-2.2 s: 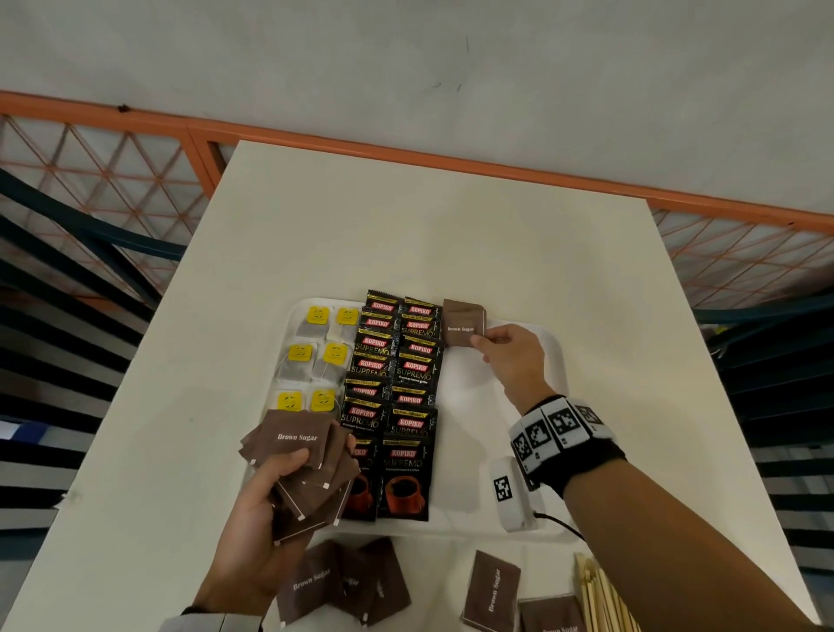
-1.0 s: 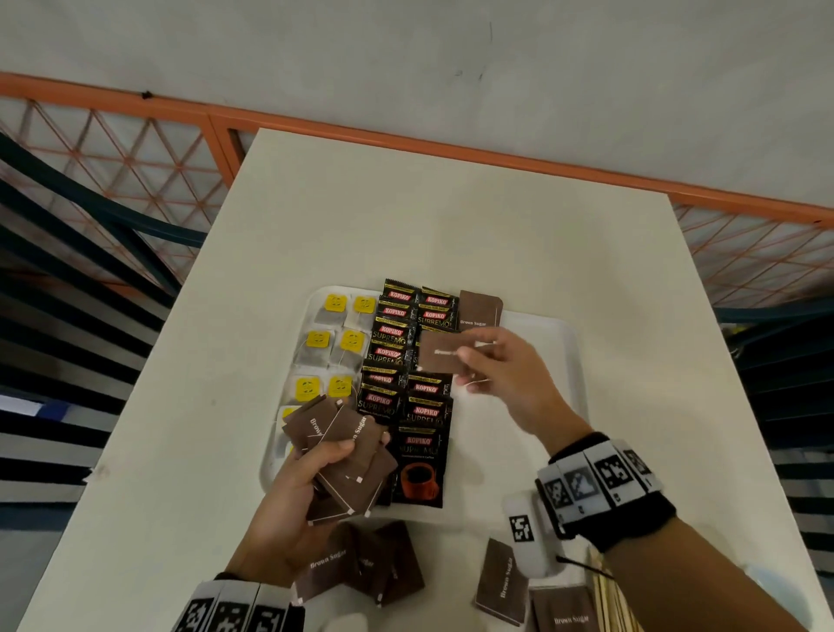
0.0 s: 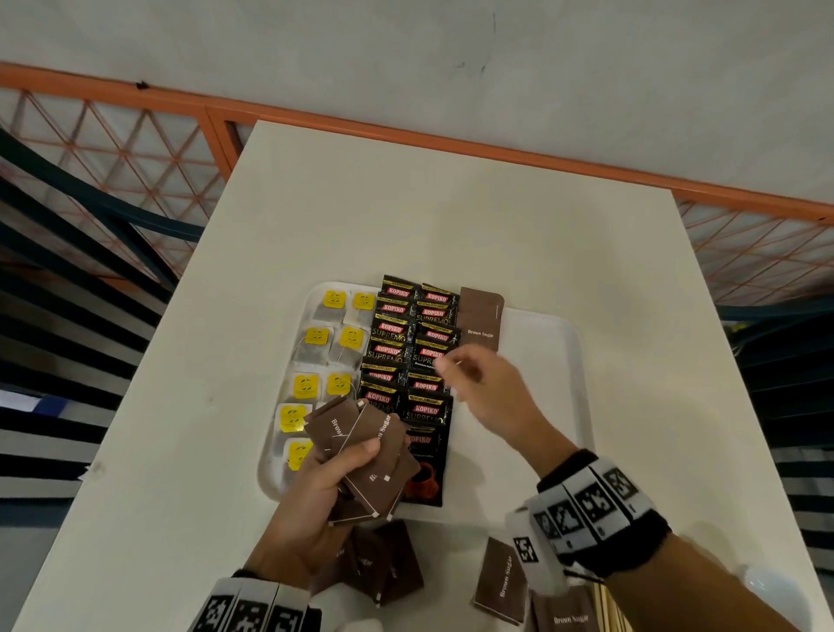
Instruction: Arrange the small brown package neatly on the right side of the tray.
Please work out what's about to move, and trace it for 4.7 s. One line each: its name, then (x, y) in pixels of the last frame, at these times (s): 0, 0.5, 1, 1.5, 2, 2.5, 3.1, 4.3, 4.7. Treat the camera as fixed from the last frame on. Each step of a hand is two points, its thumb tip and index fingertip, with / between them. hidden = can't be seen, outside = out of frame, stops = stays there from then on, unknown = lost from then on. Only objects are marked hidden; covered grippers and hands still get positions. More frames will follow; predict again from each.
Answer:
fanned stack of brown sugar packets: (364, 456) (364, 465) (361, 464) (356, 461) (355, 452) (362, 459) (337, 455) (359, 455) (346, 453)
brown sugar packet: (375, 433) (408, 415) (439, 371) (485, 343) (477, 346) (478, 347) (478, 347) hidden hidden
brown sugar packet: hidden (385, 472) (381, 472) (377, 471) (377, 460) (396, 439) (478, 384) (477, 362) (477, 362)
brown sugar packet: hidden hidden hidden hidden hidden hidden (350, 443) (377, 427) (453, 390)
left hand: (381, 448)/(393, 422) (377, 439)/(385, 413) (376, 436)/(389, 419) (366, 439)/(387, 420) (365, 429)/(381, 412) (390, 451)/(391, 417) (358, 448)/(362, 418) (374, 439)/(384, 403) (363, 448)/(377, 411)
right hand: (437, 360)/(440, 363) (412, 404)/(413, 400) (461, 385)/(452, 368) (500, 351)/(505, 349) (471, 351)/(480, 351) (404, 433)/(413, 427) (493, 396)/(497, 393) (398, 419)/(403, 417) (469, 397)/(469, 394)

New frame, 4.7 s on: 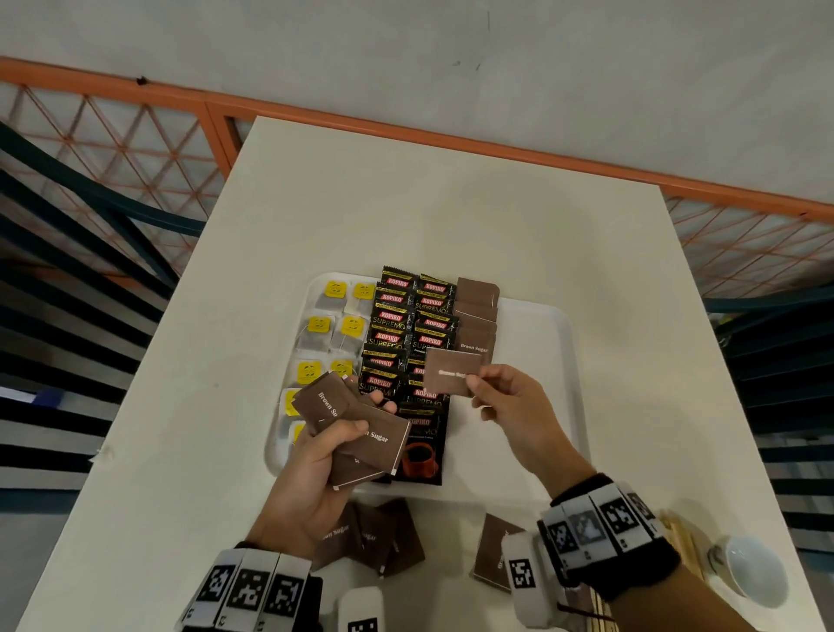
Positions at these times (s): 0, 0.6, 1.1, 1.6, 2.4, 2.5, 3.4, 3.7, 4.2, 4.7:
fanned stack of brown sugar packets: (352, 430) (355, 428) (346, 423) (357, 434) (368, 434) (369, 434) (365, 438) (361, 435) (368, 433) (378, 435)
brown sugar packet: (452, 373) (473, 356) (474, 359) (474, 359) hidden hidden hidden hidden hidden hidden
brown sugar packet: (375, 435) (378, 434) (393, 409) (440, 390) (470, 366) (470, 366) (472, 370) (472, 370) hidden hidden
brown sugar packet: hidden hidden hidden (370, 446) (393, 435) (395, 433) (412, 416) (442, 400) (476, 384) (469, 381)
brown sugar packet: hidden hidden hidden hidden hidden hidden (358, 415) (349, 412) (371, 409) (396, 407)
left hand: (368, 426)/(381, 391) (376, 418)/(383, 396) (388, 404)/(378, 379) (368, 417)/(393, 404) (384, 424)/(379, 401) (386, 423)/(382, 402) (398, 434)/(397, 404) (385, 423)/(387, 408) (374, 433)/(391, 399) (398, 439)/(402, 406)
right hand: (467, 381)/(468, 377) (488, 359)/(495, 360) (424, 386)/(419, 406) (454, 402)/(448, 394) (480, 371)/(495, 369) (480, 369)/(500, 365) (426, 415)/(421, 402) (457, 415)/(446, 401) (486, 391)/(493, 388) (471, 376)/(479, 375)

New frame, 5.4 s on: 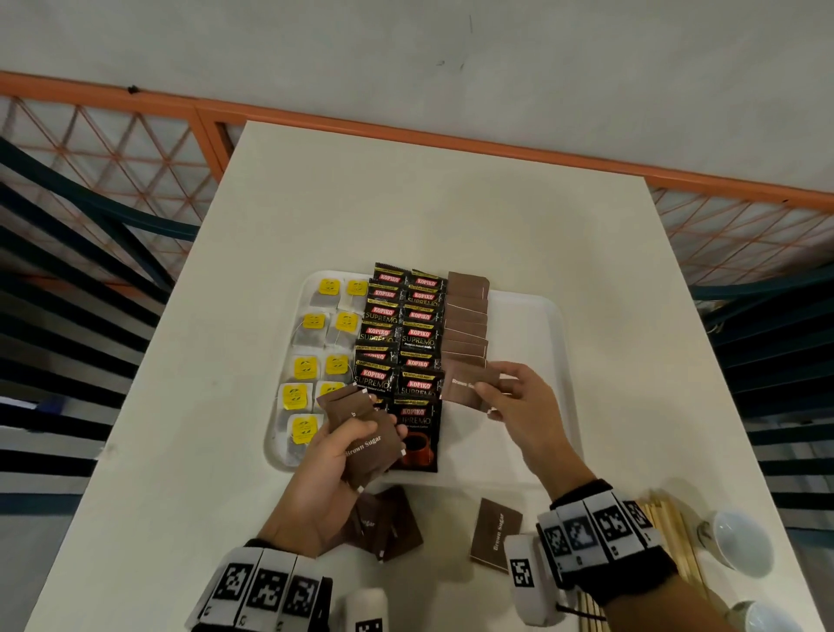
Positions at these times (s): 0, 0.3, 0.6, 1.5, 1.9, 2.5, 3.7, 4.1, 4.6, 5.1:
fanned stack of brown sugar packets: (361, 435) (367, 435) (369, 432) (354, 437) (366, 432) (361, 423) (388, 435) (391, 437) (393, 438) (392, 447)
brown sugar packet: (470, 386) (469, 389) (464, 384) (463, 369) hidden hidden hidden hidden hidden hidden
brown sugar packet: (370, 446) (377, 447) (385, 443) (464, 396) (470, 397) (468, 392) hidden hidden hidden hidden
brown sugar packet: hidden hidden hidden (365, 451) (382, 444) (401, 433) (463, 412) hidden hidden hidden
brown sugar packet: hidden hidden hidden hidden hidden hidden (401, 435) (423, 439) (441, 436) (469, 432)
left hand: (375, 422)/(385, 398) (381, 435)/(393, 403) (389, 437)/(385, 401) (370, 419)/(378, 405) (374, 420)/(381, 396) (391, 422)/(381, 392) (397, 428)/(402, 410) (416, 437)/(421, 421) (421, 450)/(420, 429) (396, 441)/(421, 436)
right hand: (479, 382)/(485, 362) (479, 385)/(485, 375) (473, 378)/(491, 371) (479, 406)/(477, 402) (485, 404)/(488, 402) (429, 412)/(429, 416) (482, 417)/(492, 421) (433, 428)/(426, 392) (453, 440)/(453, 435) (481, 435)/(483, 431)

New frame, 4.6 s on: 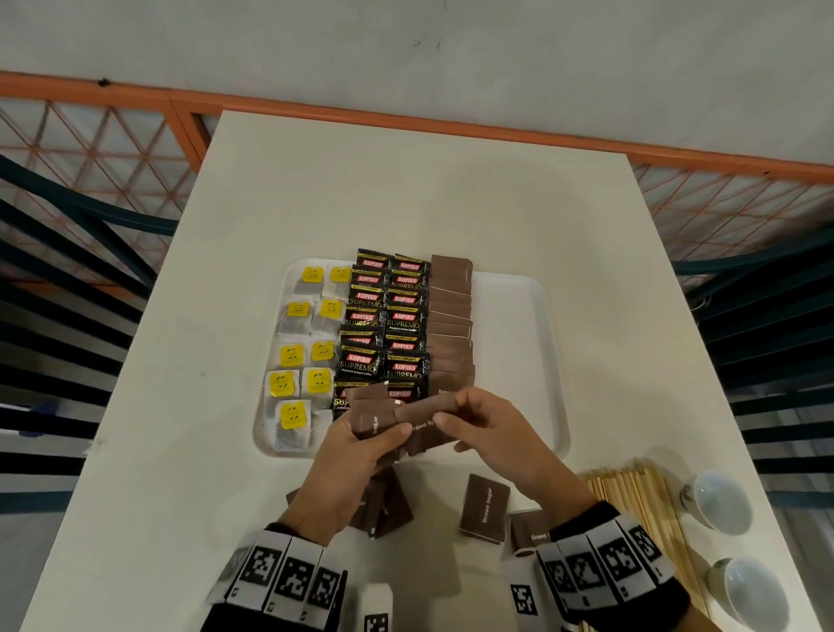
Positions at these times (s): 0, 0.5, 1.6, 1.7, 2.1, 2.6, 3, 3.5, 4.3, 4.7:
brown sugar packet: (426, 414) (455, 410) (442, 405) (442, 405) hidden hidden hidden hidden hidden hidden
brown sugar packet: hidden (384, 439) (469, 411) (483, 409) (464, 410) (455, 419) (458, 412) hidden hidden hidden
brown sugar packet: hidden hidden hidden (391, 418) (403, 426) (413, 436) (433, 426) (444, 405) (452, 438) (452, 438)
pile of brown sugar packets: (380, 502) (380, 502) (380, 502) (380, 502) (380, 502) (380, 502) (380, 502) (380, 502) (352, 497) (353, 505)
left hand: (407, 429)/(405, 408) (383, 422)/(407, 415) (388, 410)/(404, 401) (397, 418)/(403, 406) (397, 428)/(401, 417) (410, 433)/(419, 408) (424, 417)/(435, 393) (426, 422)/(433, 404) (328, 528)/(317, 467) (331, 525)/(322, 511)
right hand: (438, 418)/(439, 413) (467, 413)/(469, 409) (481, 414)/(481, 406) (495, 411)/(495, 396) (478, 417)/(469, 391) (462, 414)/(456, 393) (467, 403)/(465, 387) (464, 411)/(463, 407) (477, 440)/(486, 426) (473, 530)/(493, 483)

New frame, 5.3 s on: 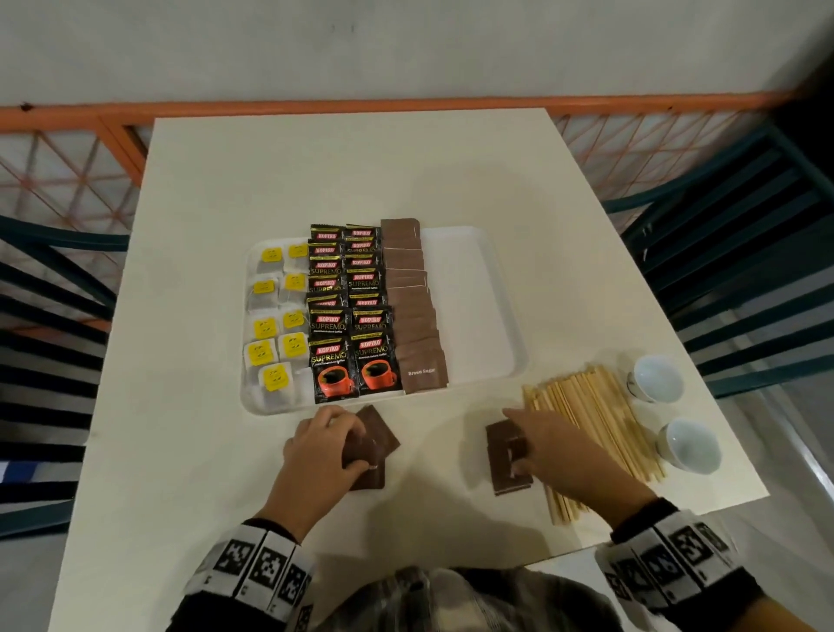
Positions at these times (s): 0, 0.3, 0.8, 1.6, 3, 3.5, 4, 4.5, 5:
pile of brown sugar packets: (367, 447) (388, 466) (385, 451) (376, 370) (335, 374) (329, 378) stops
brown sugar packet: hidden hidden hidden hidden (412, 340) (422, 373) stops
brown sugar packet: hidden hidden hidden hidden (350, 362) (343, 365) (364, 360) (424, 321) (416, 344)
left hand: (370, 458)/(364, 430) (394, 474)/(374, 423) (394, 444)/(390, 442) (390, 365)/(415, 343) (349, 369)/(342, 335) (341, 371)/(330, 336) (364, 369)/(355, 336) (345, 374)/(338, 343) (343, 377)/(335, 350)
right hand: (508, 459)/(500, 407) (499, 457)/(489, 423) (494, 462)/(479, 433) (377, 366)/(384, 320) (424, 340)/(411, 324) (433, 364)/(429, 351) (374, 363)/(378, 356) (435, 315)/(432, 304) (426, 332)/(423, 320)

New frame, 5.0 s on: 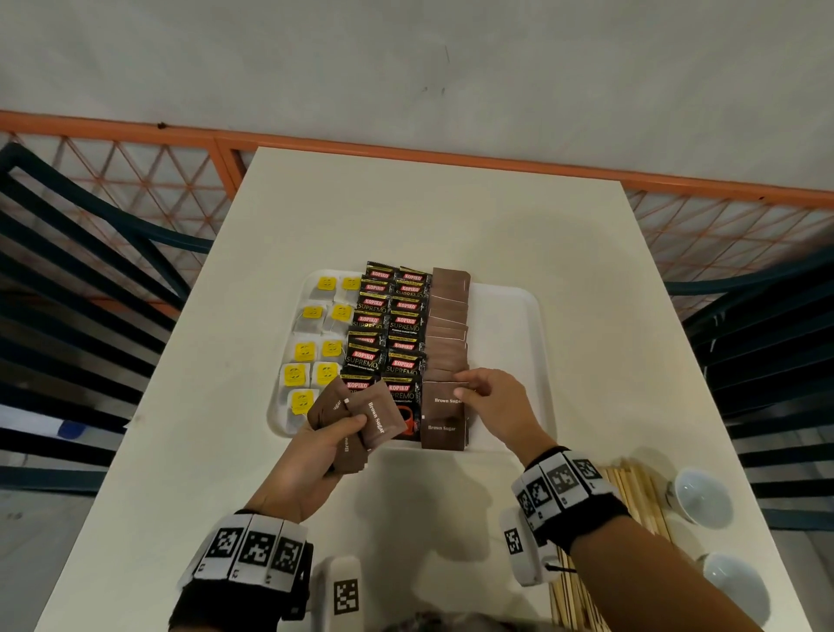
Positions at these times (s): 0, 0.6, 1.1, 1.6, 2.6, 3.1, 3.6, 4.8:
pile of brown sugar packets: (354, 420) (350, 414) (354, 412) (359, 411) (334, 391) (361, 386) (347, 387) (353, 380)
brown sugar packet: (378, 414) (400, 404) (398, 405) (413, 417) (447, 373) stops
brown sugar packet: hidden hidden hidden hidden (352, 396) (387, 383) (394, 371) (444, 352)
left hand: (364, 418)/(363, 389) (383, 406)/(372, 402) (387, 409)/(376, 396) (393, 400)/(391, 382) (346, 393)/(351, 365) (377, 390)/(371, 359) (367, 370)/(375, 362) (361, 374)/(371, 356)
right hand: (455, 389)/(455, 374) (408, 396)/(404, 391) (411, 399)/(404, 384) (415, 394)/(397, 367) (453, 358)/(454, 351) (439, 345)/(439, 345) (414, 373)/(410, 367) (454, 345)/(466, 334)

